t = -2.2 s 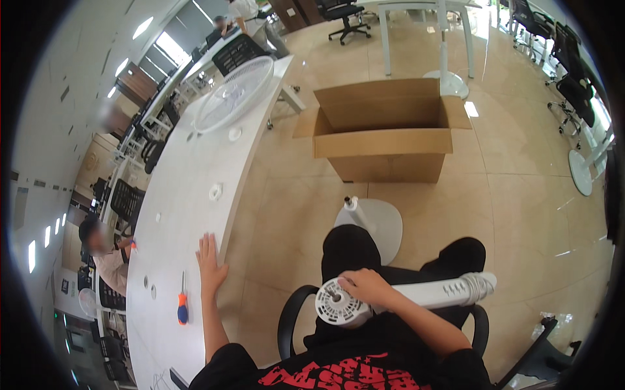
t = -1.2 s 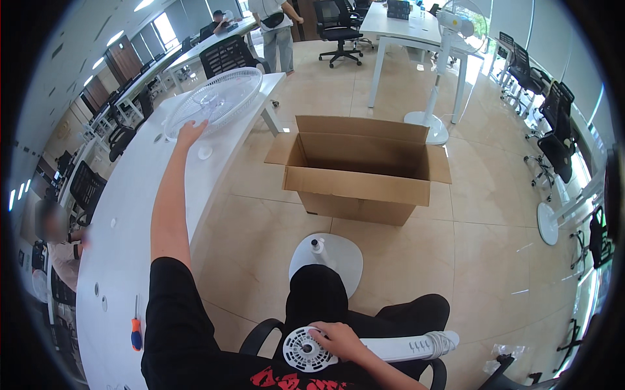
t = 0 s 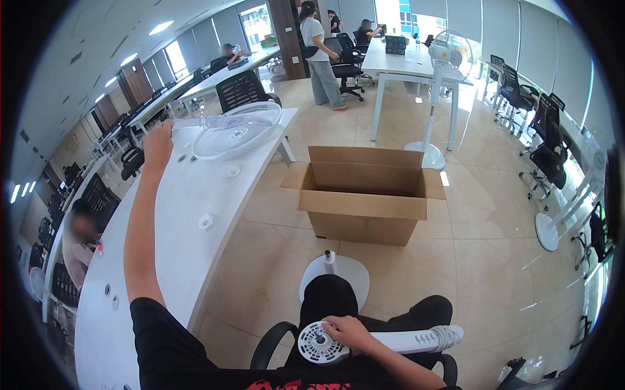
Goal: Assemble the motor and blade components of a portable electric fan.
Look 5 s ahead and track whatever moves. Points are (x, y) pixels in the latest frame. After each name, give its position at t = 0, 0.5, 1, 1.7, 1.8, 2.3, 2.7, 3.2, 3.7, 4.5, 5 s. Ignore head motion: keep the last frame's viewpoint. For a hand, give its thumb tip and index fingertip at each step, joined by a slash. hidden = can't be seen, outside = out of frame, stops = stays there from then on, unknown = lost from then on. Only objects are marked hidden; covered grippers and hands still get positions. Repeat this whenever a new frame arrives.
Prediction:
white fan motor with control column: (383, 342) (385, 342) (376, 349) (377, 348) (381, 349) (380, 350) (376, 355) stops
clear plastic fan blade: (210, 124) (278, 307) (282, 360) (290, 361) (295, 367) (291, 366) (284, 372) (282, 377) (274, 382) outside outside
left hand: (168, 129)/(171, 125) (184, 279)/(190, 271) (220, 337)/(224, 336) (228, 347)/(237, 345) (230, 350)/(240, 349) (230, 356)/(248, 357) (242, 374)/(257, 373) (247, 387)/(275, 386) (245, 387)/(276, 381) (233, 387)/(267, 386) outside
right hand: (322, 325)/(322, 322) (319, 324)/(315, 318) (309, 347)/(298, 332) (311, 353)/(304, 338) (312, 353)/(306, 337) (310, 356)/(302, 335) (314, 357)/(311, 341) (314, 360)/(312, 346) (312, 357)/(314, 344) (310, 358)/(302, 344) (310, 356)/(302, 344)

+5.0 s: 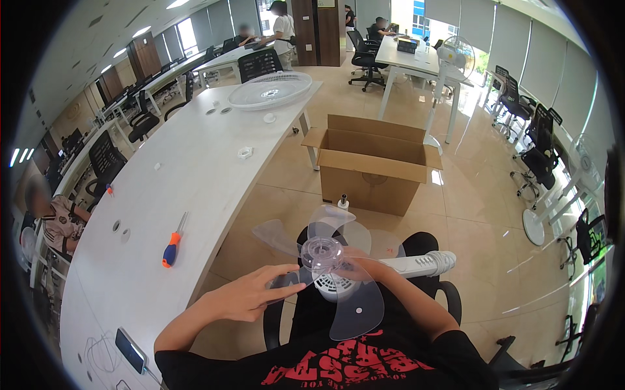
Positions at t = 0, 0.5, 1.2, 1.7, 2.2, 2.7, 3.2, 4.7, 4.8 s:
clear plastic fan blade: (321, 253) (323, 256) (322, 255) (321, 256) (327, 257) (333, 259) (333, 259) (333, 271) (328, 271)
left hand: (259, 299)/(307, 285) (271, 320)/(312, 295) (277, 325)/(311, 301) (281, 331)/(315, 307) unknown
right hand: (334, 274)/(326, 263) (336, 274)/(328, 260) (336, 273)/(330, 262) (337, 266)/(328, 258) (345, 270)/(332, 255) (346, 265)/(334, 254) (342, 263)/(331, 239) (347, 303)/(331, 255) (345, 303)/(330, 255)

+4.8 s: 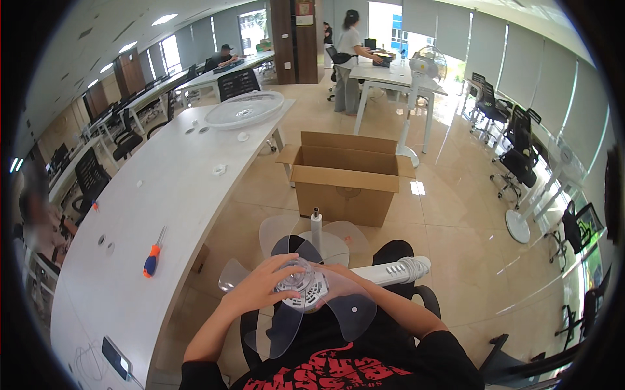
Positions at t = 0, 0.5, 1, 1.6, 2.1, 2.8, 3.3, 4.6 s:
white fan motor with control column: (363, 276) (355, 282) (357, 282) (358, 282) (356, 283) (353, 282) (347, 281) (347, 281)
clear plastic fan blade: (295, 277) (272, 292) (276, 287) (279, 284) (276, 288) (281, 287) stops
white plastic lock nut ring: (220, 170) (220, 170) (220, 170) (220, 170) (220, 170) (220, 170) (216, 181) (185, 217)
left hand: (298, 297)/(303, 272) (283, 308)/(291, 276) (289, 306)/(292, 266) (282, 306)/(293, 267) (277, 306)/(297, 272) (229, 181)/(221, 169) (221, 186)/(220, 179) (192, 214)/(187, 212)
right hand: (319, 310)/(301, 264) (310, 315)/(297, 273) stops

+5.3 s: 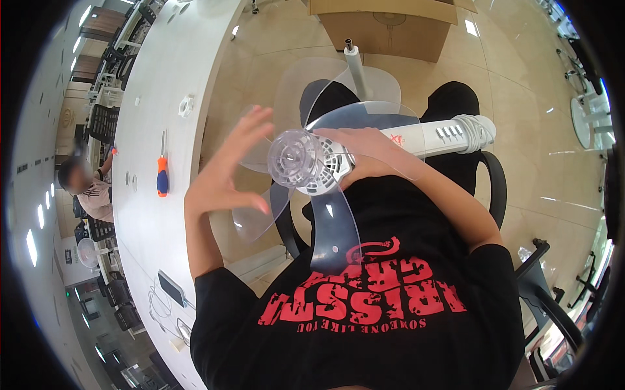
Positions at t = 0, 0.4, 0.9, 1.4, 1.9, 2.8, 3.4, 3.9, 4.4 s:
clear plastic fan blade: (296, 158) (298, 163) (286, 165) (143, 162) (144, 171) (149, 174) stops
white plastic lock nut ring: (186, 106) (186, 106) (186, 106) (186, 106) (186, 106) (186, 106) (186, 106) (226, 114) (270, 175)
left hand: (268, 199)/(264, 118) (295, 191)/(319, 147) (280, 189)/(303, 142) (154, 180)/(120, 138) (149, 169)/(135, 162) (212, 87)/(194, 75) (198, 98)/(192, 86) (241, 114)/(229, 102) (299, 167)/(276, 149)

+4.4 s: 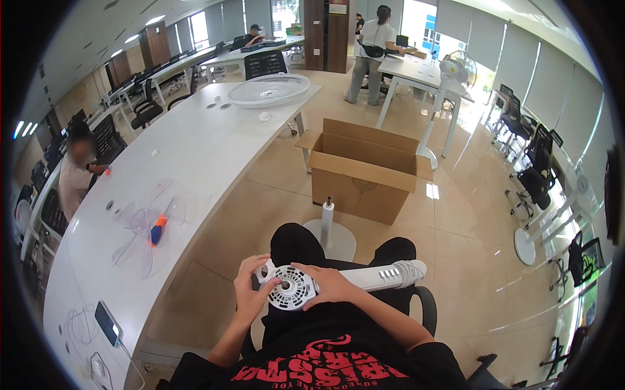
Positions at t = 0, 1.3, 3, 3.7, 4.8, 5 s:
white fan motor with control column: (352, 279) (340, 297) (336, 286) (332, 289) (322, 302) (323, 300)
white plastic lock nut ring: (266, 273) (289, 351) (286, 331) (286, 329) (274, 338) (274, 337)
left hand: (277, 280)/(267, 261) (217, 340)/(188, 328) (104, 318)/(88, 316) (105, 319)/(91, 319) (299, 343)/(264, 322) (295, 339)/(267, 323)
right hand: (305, 309)/(293, 262) (308, 335)/(286, 329) (293, 334)/(271, 321) (294, 332)/(273, 318) (291, 333)/(279, 323) (293, 331)/(279, 321)

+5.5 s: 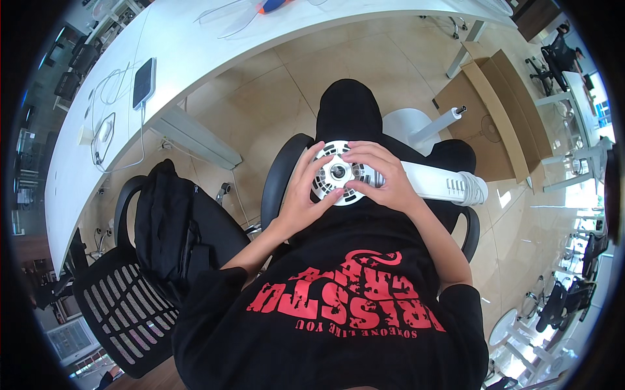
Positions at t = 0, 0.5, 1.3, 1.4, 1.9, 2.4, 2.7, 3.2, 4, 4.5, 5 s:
white plastic lock nut ring: (338, 173) (338, 173) (338, 173) (338, 173) (338, 173) (338, 174) (336, 176) (324, 174) (328, 171) stops
left hand: (340, 193)/(330, 158) (338, 191)/(331, 157) (332, 190)/(326, 158) (330, 188)/(326, 157) (336, 189)/(330, 157) (343, 191)/(325, 161) (343, 194)/(321, 165) (322, 192)/(315, 163) (321, 186)/(322, 160) (322, 181)/(321, 157) (323, 187)/(327, 158)

